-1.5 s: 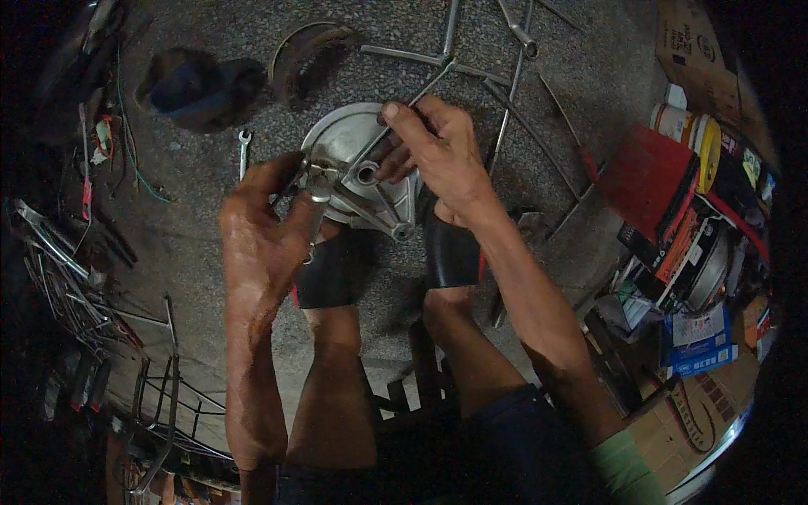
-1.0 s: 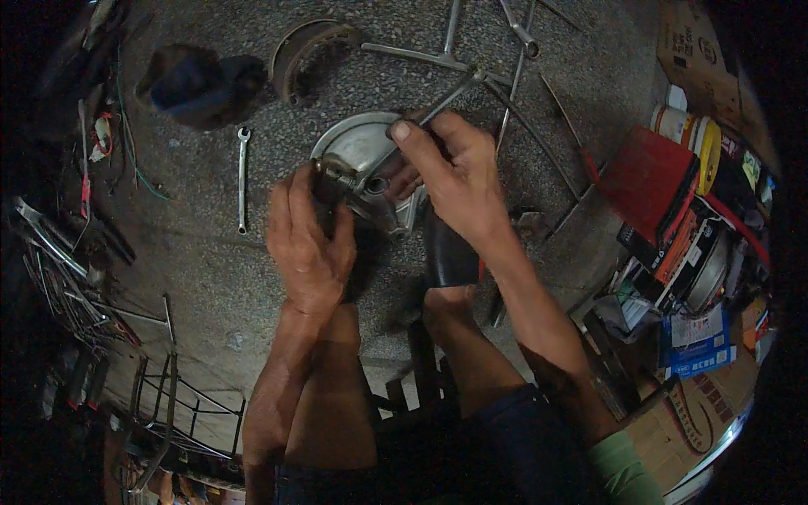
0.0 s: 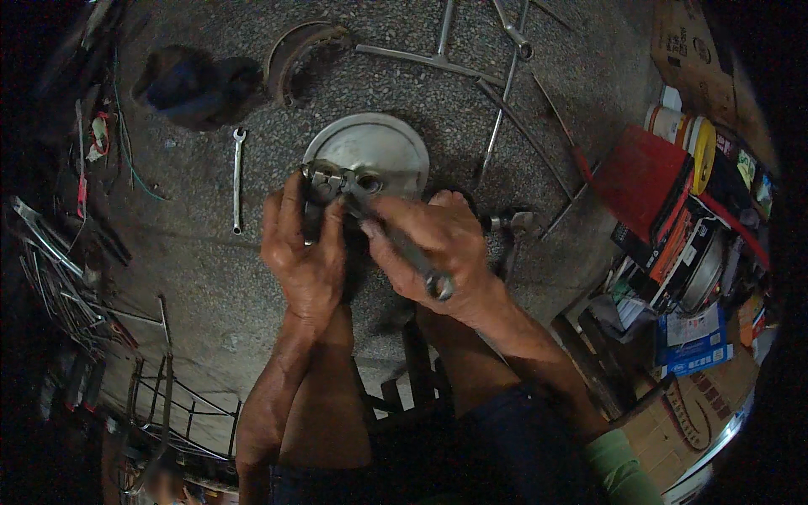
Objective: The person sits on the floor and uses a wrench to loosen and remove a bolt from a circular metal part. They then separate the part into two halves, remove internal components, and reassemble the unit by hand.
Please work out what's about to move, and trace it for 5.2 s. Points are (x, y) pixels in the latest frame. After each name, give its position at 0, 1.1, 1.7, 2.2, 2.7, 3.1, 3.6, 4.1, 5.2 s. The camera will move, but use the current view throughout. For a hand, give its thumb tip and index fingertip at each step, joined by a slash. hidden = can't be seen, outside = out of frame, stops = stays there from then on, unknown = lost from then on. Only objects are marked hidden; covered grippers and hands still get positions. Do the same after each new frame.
round silver metal brake plate with lever: (367, 168) (368, 171) (366, 182) (366, 182) (366, 182) (366, 182) (366, 182) (366, 175) (415, 275)
long steel combination wrench: (396, 239) (486, 143) (526, 184) (719, 301) hidden (501, 348) (428, 210) (409, 193) (460, 248)
small dark gripping tool: (313, 208) (301, 194) (307, 191) (201, 169) hidden (377, 330) (353, 319) (353, 320) (345, 298)
left hand: (333, 205)/(301, 174) (324, 196)/(301, 167) (306, 199)/(306, 183) (209, 180)/(207, 162) unknown
right hand: (366, 234)/(369, 210) (457, 141)/(448, 154) (524, 200)/(524, 206) (713, 319)/(703, 305) unknown

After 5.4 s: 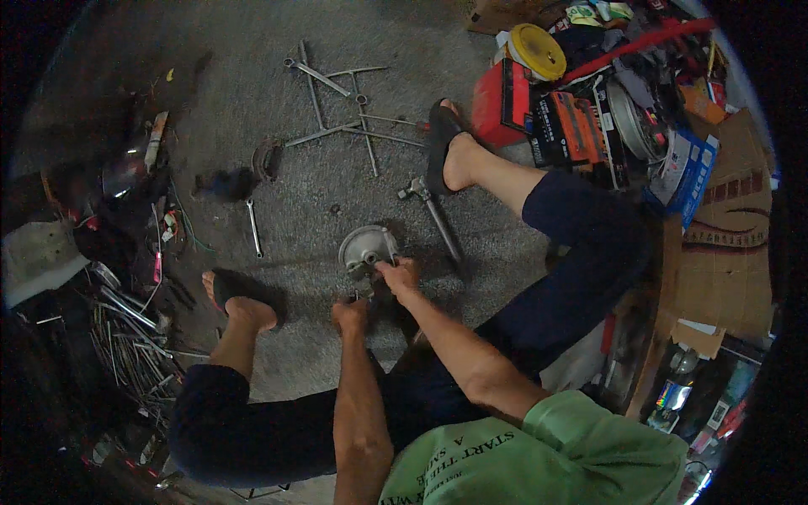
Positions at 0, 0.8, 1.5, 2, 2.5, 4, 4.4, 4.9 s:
long steel combination wrench: (391, 254) (371, 243) (382, 241) stops
small dark gripping tool: (353, 299) (337, 278) (339, 282) stops
left hand: (360, 300)/(353, 296) (342, 273)/(342, 275) (342, 279)/(345, 280) (351, 282)/(346, 277) stops
right hand: (377, 263)/(384, 265) (362, 262)/(375, 264) stops

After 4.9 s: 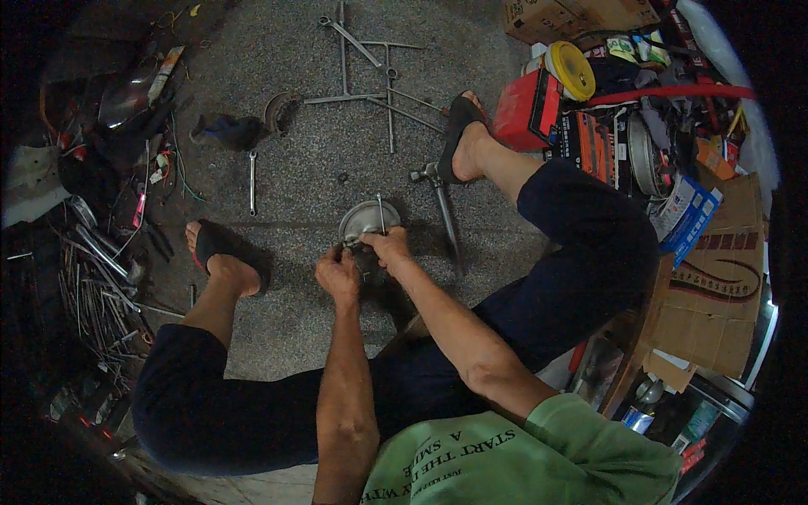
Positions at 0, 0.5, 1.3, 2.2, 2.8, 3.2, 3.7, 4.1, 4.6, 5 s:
long steel combination wrench: (383, 218) (383, 218) (390, 200) (388, 246) (376, 257) (363, 227) (376, 215) (381, 259) (370, 261) (370, 260)
small dark gripping tool: (340, 254) (343, 253) (356, 246) stops
left hand: (345, 251)/(340, 247) (353, 249)/(344, 248) (364, 247)/(347, 246) (362, 248)/(346, 249) (365, 247)/(346, 251) (354, 247)/(345, 253) (355, 256)/(345, 255) (360, 254)/(346, 253) stops
right hand: (361, 236)/(369, 237) (361, 235)/(369, 237) (380, 210)/(379, 221) (385, 245)/(388, 235) (381, 266)/(380, 256) (363, 227)/(370, 228) (373, 214)/(376, 215) (383, 265)/(385, 261) (378, 281)/(378, 268) (380, 277)/(380, 269)

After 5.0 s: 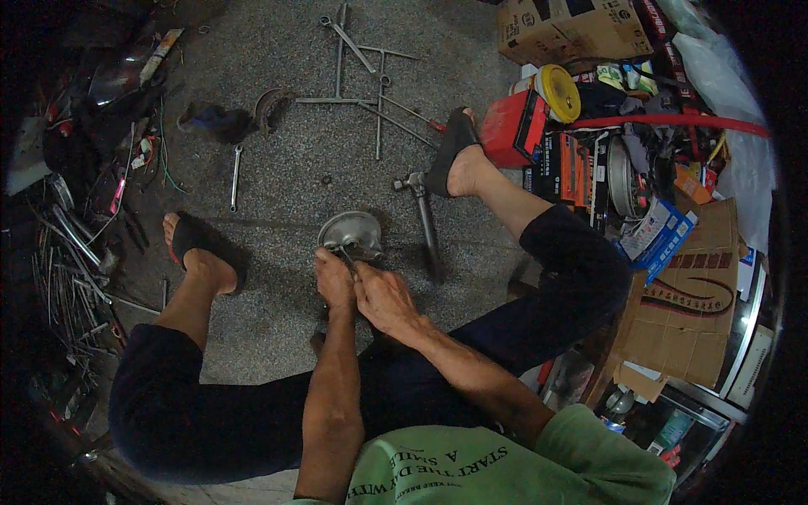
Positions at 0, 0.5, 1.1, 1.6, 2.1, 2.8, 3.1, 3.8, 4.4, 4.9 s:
long steel combination wrench: (351, 265) (346, 256) (342, 220) (373, 256) (361, 260) (358, 256) (359, 254) (360, 258) (365, 254) (356, 258)
small dark gripping tool: (335, 252) (333, 252) (329, 257) (336, 247) (340, 246) (335, 246) (332, 247) (316, 251) stops
left hand: (339, 258)/(325, 256) (342, 255)/(327, 259) (333, 260)/(322, 257) (342, 257)/(331, 254) (342, 251)/(326, 250) (340, 252)/(325, 250) (338, 256)/(319, 247) (320, 246)/(313, 240) (322, 249)/(317, 247) (321, 250)/(314, 248)
right hand: (361, 282)/(361, 274) (350, 273)/(354, 265) (344, 211)/(347, 213) (372, 254)/(377, 254) (363, 265)/(364, 258) (367, 268)/(363, 258) (366, 270)/(362, 258) (367, 260)/(366, 252) (369, 257)/(370, 249) (364, 267)/(360, 256)

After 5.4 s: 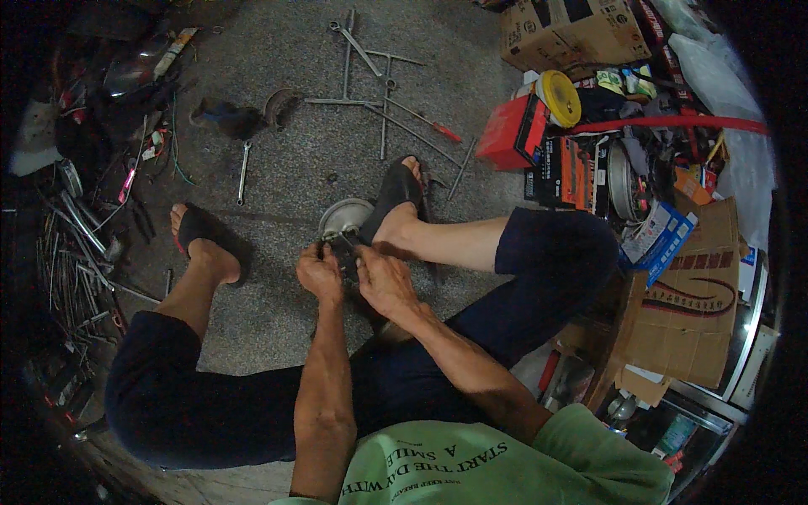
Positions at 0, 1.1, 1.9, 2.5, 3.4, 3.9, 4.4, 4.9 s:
long steel combination wrench: (355, 251) (350, 249) (336, 214) (336, 196) (364, 248) (353, 250) (351, 255) (348, 242)
left hand: (325, 246)/(320, 246) (342, 250)/(323, 242) (341, 254)/(327, 244) (338, 261)/(322, 239) (336, 256)/(323, 244) (333, 250)/(321, 243) (336, 252)/(323, 246) (342, 251)/(323, 243)
right hand: (363, 263)/(361, 250) (354, 259)/(355, 250) (340, 208)/(345, 212) (333, 185)/(337, 192) (371, 255)/(372, 250) (361, 267)/(361, 254) (362, 277)/(357, 258) (356, 255)/(356, 248)

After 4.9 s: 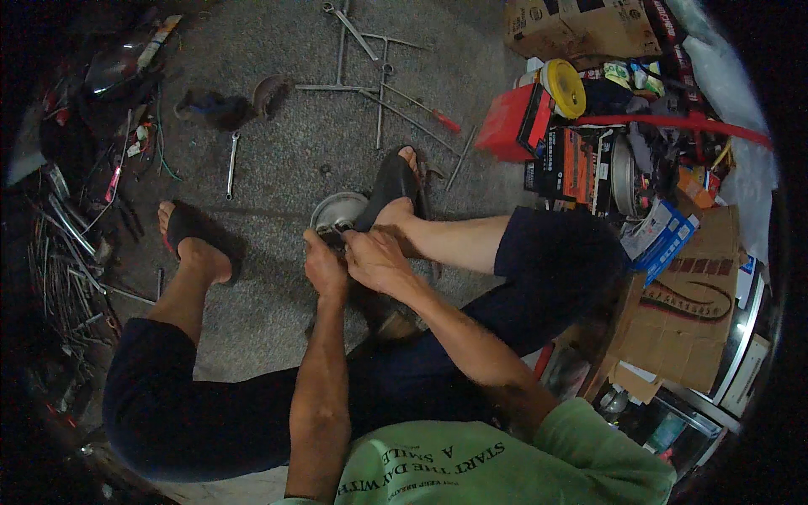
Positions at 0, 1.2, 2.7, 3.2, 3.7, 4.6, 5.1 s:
long steel combination wrench: (342, 239) (339, 206) (354, 241) (348, 245) (342, 247) (339, 242) (339, 238)
right hand: (350, 253)/(350, 244) (345, 211)/(350, 214) (356, 246)/(357, 238) (354, 252)/(354, 243) (350, 276)/(347, 254) (338, 266)/(339, 261) (346, 254)/(344, 246)

